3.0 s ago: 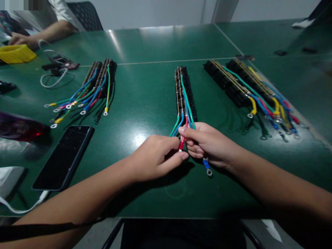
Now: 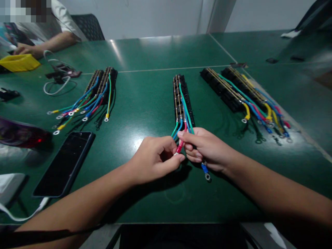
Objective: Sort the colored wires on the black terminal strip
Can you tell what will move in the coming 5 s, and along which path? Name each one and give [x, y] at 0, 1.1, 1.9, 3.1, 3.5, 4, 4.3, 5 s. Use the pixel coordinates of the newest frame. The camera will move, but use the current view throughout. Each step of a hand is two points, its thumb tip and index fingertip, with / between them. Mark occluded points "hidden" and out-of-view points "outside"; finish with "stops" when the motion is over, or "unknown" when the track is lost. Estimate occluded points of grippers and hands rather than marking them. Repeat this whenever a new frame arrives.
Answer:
left hand: [182, 158]/[174, 158] [174, 150]/[168, 154] [173, 148]/[169, 152] [173, 148]/[168, 152] [176, 154]/[169, 154] [175, 151]/[168, 154] [176, 152]/[169, 155] [180, 159]/[177, 150]
right hand: [175, 133]/[185, 144] [172, 136]/[182, 142] [173, 135]/[180, 141] [173, 137]/[181, 143] [174, 138]/[181, 143] [173, 137]/[180, 143] [173, 138]/[180, 143] [173, 141]/[185, 147]

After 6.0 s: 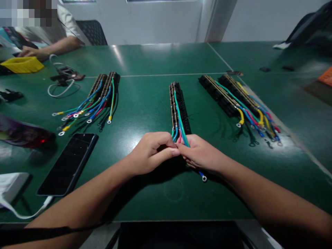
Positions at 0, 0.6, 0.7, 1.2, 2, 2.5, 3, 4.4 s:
left hand: [179, 151]/[175, 154] [180, 152]/[174, 155] [180, 151]/[173, 155] [182, 153]/[175, 156] [181, 154]/[173, 155] [181, 153]/[171, 156] [181, 158]/[168, 156] [183, 160]/[176, 157]
right hand: [170, 145]/[178, 151] [170, 143]/[179, 152] [170, 147]/[179, 153] [170, 145]/[179, 154] [171, 143]/[178, 152] [170, 144]/[178, 153] [172, 141]/[179, 151] [175, 138]/[186, 147]

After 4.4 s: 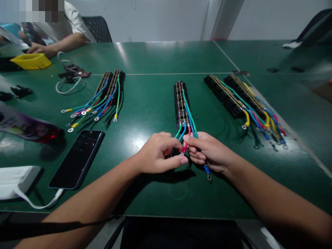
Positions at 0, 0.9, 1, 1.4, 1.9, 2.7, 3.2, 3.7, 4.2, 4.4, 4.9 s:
left hand: [189, 160]/[182, 156] [186, 159]/[180, 159] [186, 158]/[179, 160] [187, 160]/[177, 160] [186, 158]/[176, 160] [189, 162]/[177, 162] [187, 160]/[176, 161] [187, 160]/[179, 161] [190, 165]/[180, 157] [191, 165]/[184, 151] [191, 160]/[184, 152]

